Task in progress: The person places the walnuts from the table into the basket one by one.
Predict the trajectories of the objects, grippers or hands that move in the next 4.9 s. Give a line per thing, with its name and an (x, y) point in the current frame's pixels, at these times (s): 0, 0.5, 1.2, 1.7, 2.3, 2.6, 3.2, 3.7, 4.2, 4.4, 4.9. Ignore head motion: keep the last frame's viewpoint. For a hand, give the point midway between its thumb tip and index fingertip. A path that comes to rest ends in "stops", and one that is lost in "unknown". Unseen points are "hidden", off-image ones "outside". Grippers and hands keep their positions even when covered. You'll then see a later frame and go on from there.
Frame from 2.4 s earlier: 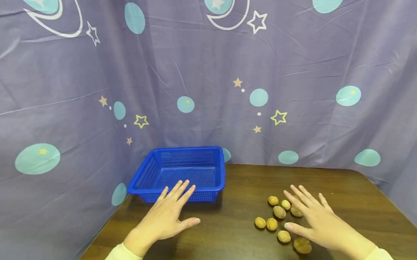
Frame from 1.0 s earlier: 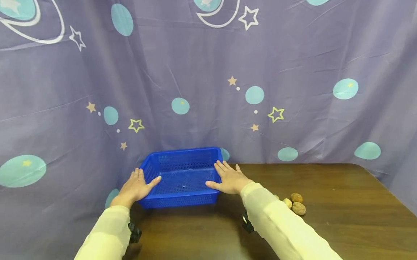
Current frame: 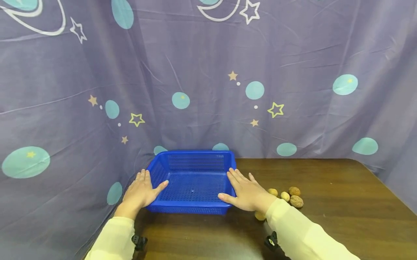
blue plastic basket: (192, 182) (203, 190) (214, 195) (215, 200) (214, 206) stops
left hand: (152, 176) (161, 182) (171, 187) (172, 194) (169, 196) (165, 189) (167, 185) (172, 185) stops
right hand: (219, 183) (234, 193) unknown

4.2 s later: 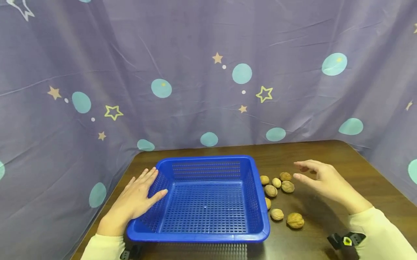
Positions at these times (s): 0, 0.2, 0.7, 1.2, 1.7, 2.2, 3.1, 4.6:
grayish tan walnut: (287, 187) (287, 187) (288, 188) (289, 192) (286, 174) (250, 149) (191, 178) (199, 195)
right hand: (288, 171) (289, 176) (283, 185) (283, 193) (280, 176) (244, 152) (187, 181) (214, 159)

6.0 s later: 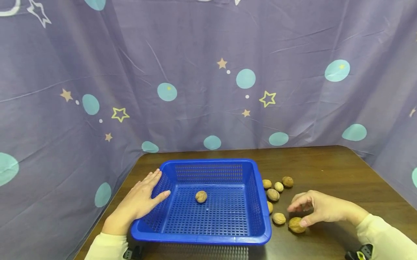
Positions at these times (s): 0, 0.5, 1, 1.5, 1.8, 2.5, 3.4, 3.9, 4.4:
large golden brown walnut: (297, 225) (296, 225) (297, 224) (293, 208) (285, 190) (229, 171) (198, 182) (200, 186) (201, 187)
right hand: (290, 218) (291, 225) (291, 226) (289, 211) (279, 193) (223, 175) (190, 186) (194, 189) (194, 190)

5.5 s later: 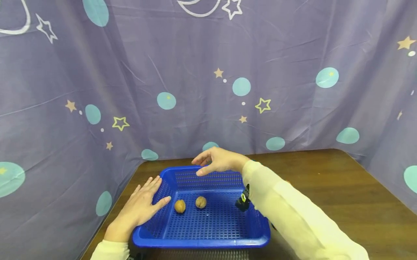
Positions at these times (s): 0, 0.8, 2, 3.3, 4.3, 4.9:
dark brown walnut: (284, 185) (284, 185) (284, 185) (281, 170) (208, 161) (189, 180)
right hand: (191, 170) (278, 166) (280, 183) (276, 172) (204, 166) (186, 186)

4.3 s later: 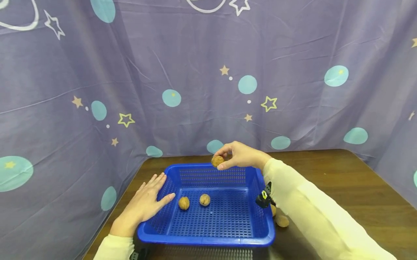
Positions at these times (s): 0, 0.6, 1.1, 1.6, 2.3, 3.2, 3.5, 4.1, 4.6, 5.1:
dark brown walnut: (218, 161) (198, 180) (202, 190) (194, 189) stops
right hand: (211, 165) (192, 184) (195, 195) (194, 195) (193, 168) (276, 180) (284, 191) (282, 209) (280, 218) (277, 223)

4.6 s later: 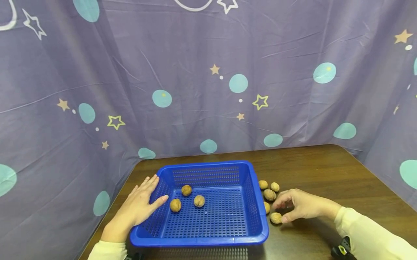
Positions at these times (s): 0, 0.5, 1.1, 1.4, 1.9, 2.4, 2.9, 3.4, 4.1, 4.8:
pale tan walnut: (276, 218) (276, 218) (279, 213) (279, 196) (259, 174) (213, 170) (187, 186) (192, 200) (165, 232) (165, 232)
right hand: (273, 215) (271, 221) (273, 216) (272, 199) (251, 177) (207, 173) (180, 189) (185, 198) (182, 189) (235, 156)

